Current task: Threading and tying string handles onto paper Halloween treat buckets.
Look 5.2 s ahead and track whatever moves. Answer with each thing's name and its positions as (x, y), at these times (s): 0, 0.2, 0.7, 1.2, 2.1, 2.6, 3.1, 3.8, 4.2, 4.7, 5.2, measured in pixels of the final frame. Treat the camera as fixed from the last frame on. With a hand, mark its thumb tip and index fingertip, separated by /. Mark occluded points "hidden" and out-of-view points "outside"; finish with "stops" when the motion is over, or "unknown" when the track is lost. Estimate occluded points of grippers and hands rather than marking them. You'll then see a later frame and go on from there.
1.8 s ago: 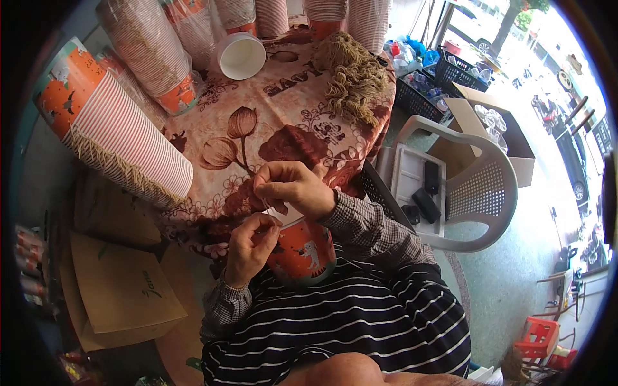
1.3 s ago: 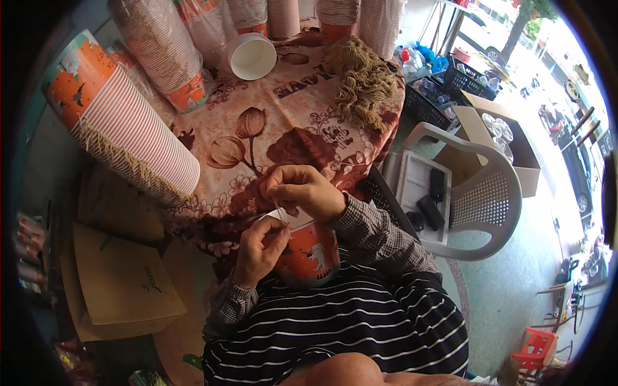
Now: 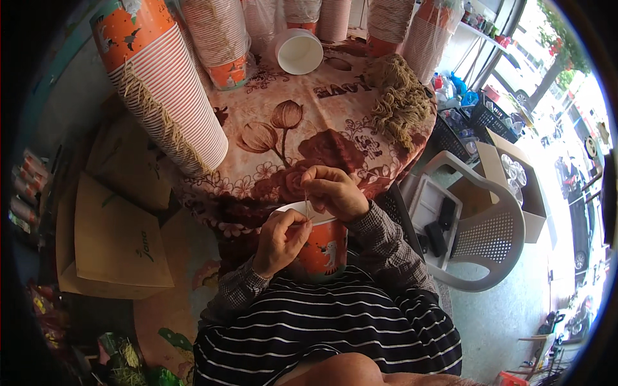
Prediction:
piece of jute string: (306, 207) (308, 206) (308, 206) (310, 204) (346, 178) (389, 167) (328, 200) (294, 199) (300, 207) stops
left hand: (310, 224)/(306, 223) (312, 223)/(307, 222) (311, 223)/(306, 224) (310, 218)/(306, 219) (309, 212)/(307, 213) (308, 214)/(305, 215) (308, 202)/(306, 194) (294, 204)/(296, 202) (291, 209)/(289, 212) (288, 207)/(287, 211) (293, 206)/(290, 208)
right hand: (309, 180)/(307, 182) (309, 179)/(307, 180) (310, 180)/(308, 181) (315, 175)/(314, 177) (410, 156)/(403, 139) (484, 131)/(487, 105) (357, 158)/(346, 152) (313, 187)/(302, 180) (313, 199)/(306, 186) (304, 209)/(301, 204) (305, 212)/(304, 202)

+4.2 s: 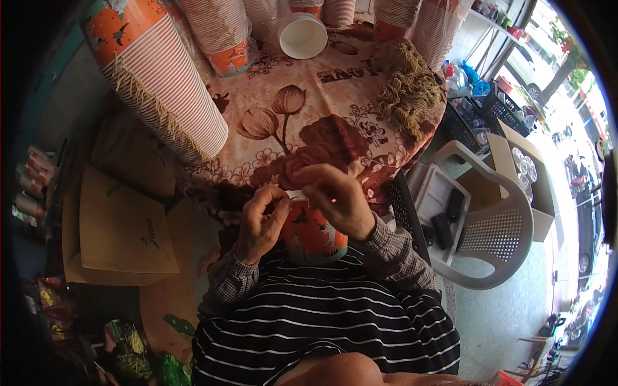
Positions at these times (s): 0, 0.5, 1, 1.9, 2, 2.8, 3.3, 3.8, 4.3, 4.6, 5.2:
orange Halloween paper bucket: (312, 228) (311, 228) (312, 229) (330, 218) (344, 231) (283, 209) (307, 227) (300, 236) stops
piece of jute string: (295, 197) (289, 198) (292, 197) (334, 223) (357, 227) (296, 198) (315, 184) (307, 184) (316, 181) (314, 184) (311, 182)
left hand: (286, 199)/(285, 201) (284, 197)/(283, 201) (289, 196)/(286, 197) (307, 267)/(317, 262) (308, 284)/(320, 281) (247, 196)/(249, 187) (254, 180)/(255, 167) (280, 211)/(285, 205) (287, 204)/(292, 194) (304, 207)/(307, 192) (304, 201)/(310, 191)
right hand: (309, 188)/(302, 175) (300, 199)/(297, 194) (301, 203)/(300, 192) (362, 140)/(360, 139) (363, 138)/(361, 138) (329, 173)/(327, 172) (331, 173)/(331, 171) (319, 184)/(320, 182) (321, 183)/(323, 180) (315, 186)/(317, 182) (312, 183)/(314, 178)

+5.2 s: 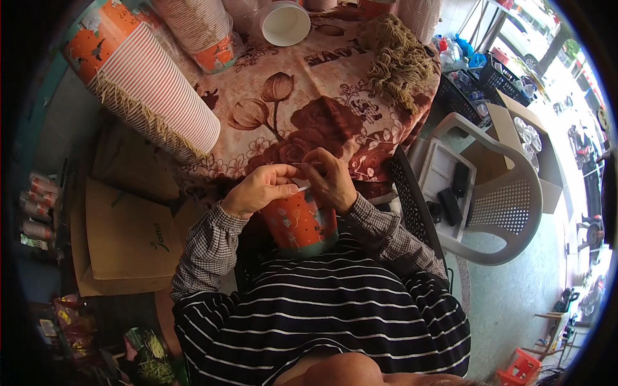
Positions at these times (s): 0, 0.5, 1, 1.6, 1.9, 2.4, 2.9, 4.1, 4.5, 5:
piece of jute string: (305, 166) (305, 185) (305, 191) (312, 185) (314, 185) (315, 184) (302, 179) (304, 165) (303, 171) (304, 175)
left hand: (299, 186)/(305, 175) (297, 185)/(304, 174) (297, 185)/(302, 181) (298, 185)/(297, 182) (300, 186)/(301, 183) (301, 189)/(308, 183) (298, 185)/(299, 178) (298, 174)/(294, 162) (303, 178)/(300, 174) (300, 178)/(305, 183)
right hand: (306, 166)/(308, 162) (313, 192)/(313, 187) (303, 217)/(304, 211) (314, 205)/(318, 202) (312, 205)/(316, 203) (309, 203)/(312, 194) (306, 170)/(305, 163) (303, 165)/(303, 170) (305, 164)/(307, 173) (317, 158)/(312, 154)

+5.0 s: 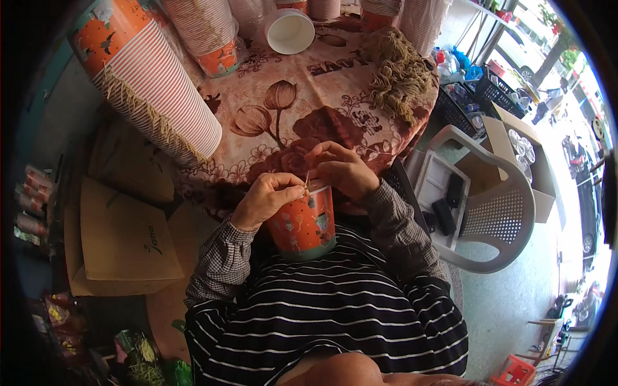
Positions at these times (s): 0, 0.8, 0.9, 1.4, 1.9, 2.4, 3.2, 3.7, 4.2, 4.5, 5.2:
left hand: (303, 186)/(307, 191) (304, 185)/(308, 187) (303, 186)/(306, 186) (297, 176)/(305, 177) (301, 176)/(309, 179) (301, 175)/(302, 176) (297, 173)/(304, 177) (300, 169)/(306, 175) (301, 179)/(305, 179) (302, 179)/(306, 178) (301, 184)/(300, 182)
right hand: (320, 167)/(316, 163) (323, 170)/(320, 170) (329, 163)/(326, 165) (314, 189)/(312, 184) (314, 181)/(310, 178) (312, 183)/(314, 181) (310, 182)/(310, 179) (310, 182)/(314, 173) (317, 174)/(318, 173) stops

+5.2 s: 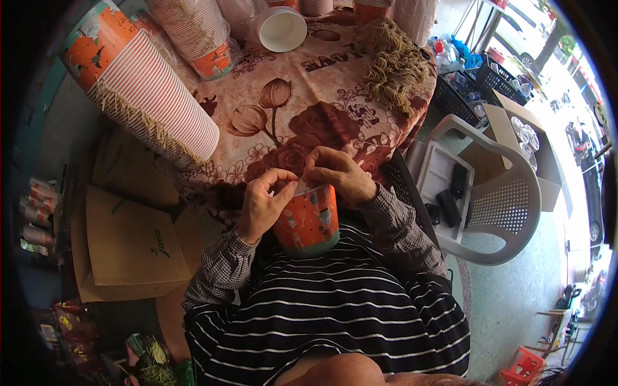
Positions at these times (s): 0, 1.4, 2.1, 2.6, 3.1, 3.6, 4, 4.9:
piece of jute string: (302, 179) (297, 183) (311, 163) (305, 188) (305, 200) (300, 201) (304, 202) (313, 203)
left hand: (296, 182)/(296, 180) (296, 188)/(295, 181) (292, 189)/(289, 188) (307, 200)/(302, 197) (304, 206)/(301, 201) (301, 206)/(295, 200) (296, 209)/(294, 202) (293, 218)/(289, 211)
right hand: (311, 171)/(310, 170) (306, 180)/(303, 168) (337, 140)/(341, 133) (318, 199)/(309, 191) (314, 197)/(312, 196) (308, 205)/(309, 199) (304, 206)/(303, 195) (327, 194)/(328, 188)

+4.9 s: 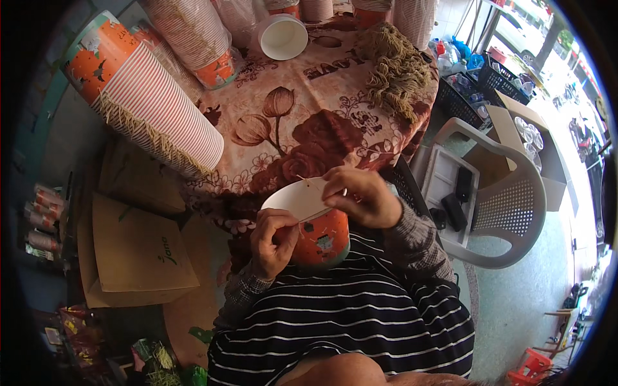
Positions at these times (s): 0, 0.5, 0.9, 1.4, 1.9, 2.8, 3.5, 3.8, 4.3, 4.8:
orange Halloween paper bucket: (310, 224) (300, 221) (293, 210) (277, 173) (287, 143) (86, 30) (95, 56) (97, 56) stops
piece of jute string: (317, 212) (327, 200) (299, 234) (262, 164) (284, 148) (67, 65) (103, 83) (108, 80) (108, 81) hidden
left hand: (298, 227)/(294, 221) (260, 228)/(259, 224) (240, 236)/(237, 231) (236, 219)/(231, 220) (238, 176)/(233, 169) (53, 78)/(55, 76) (80, 102)/(83, 101) (81, 104)/(82, 103) unknown
right hand: (330, 203)/(331, 198) (348, 188)/(351, 182) (342, 191)/(341, 187) (337, 184)/(334, 171) (327, 182)/(332, 179) (328, 120)/(328, 116) (331, 117)/(330, 118) stops

